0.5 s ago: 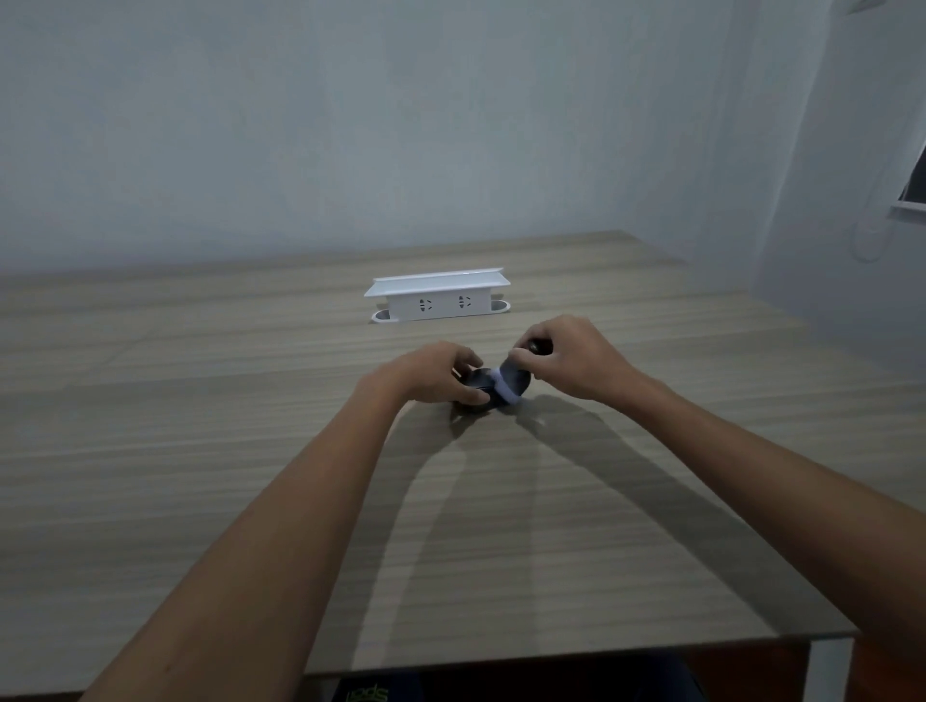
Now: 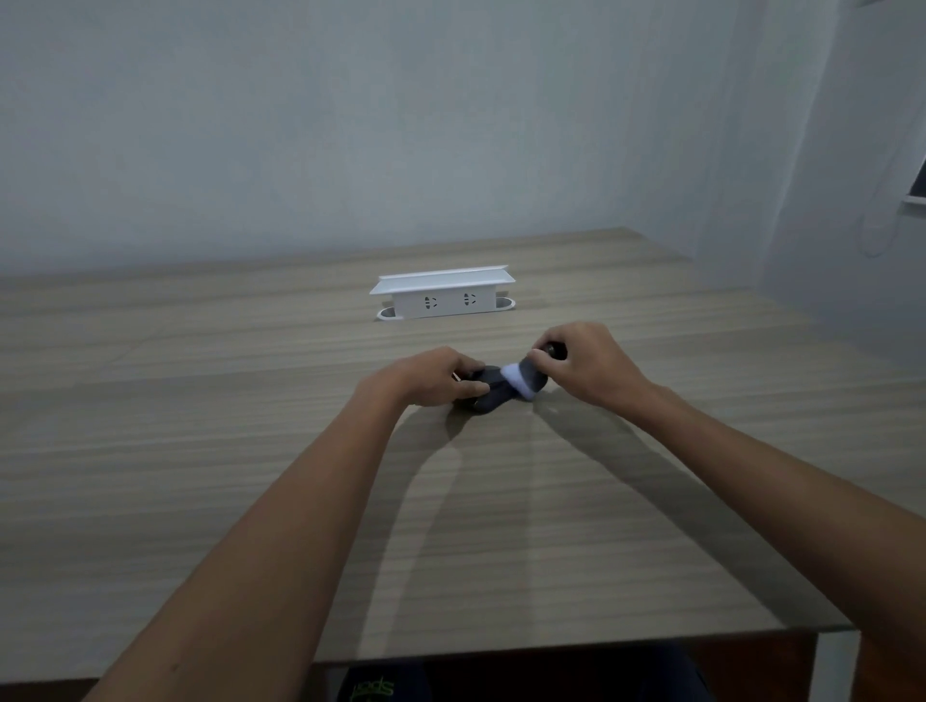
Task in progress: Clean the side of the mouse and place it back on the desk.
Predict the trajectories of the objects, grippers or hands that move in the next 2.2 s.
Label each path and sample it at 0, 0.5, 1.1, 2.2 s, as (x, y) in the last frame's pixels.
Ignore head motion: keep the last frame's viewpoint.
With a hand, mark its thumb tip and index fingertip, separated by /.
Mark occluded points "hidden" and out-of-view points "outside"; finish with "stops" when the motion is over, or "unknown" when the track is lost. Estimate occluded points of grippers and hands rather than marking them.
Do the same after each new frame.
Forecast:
dark-handled cleaning brush with white bristles: (531, 372) (522, 381) (529, 381) (548, 383)
right hand: (534, 354)/(530, 364) (526, 361)/(522, 367) (531, 361)/(530, 375) (541, 394)/(537, 384)

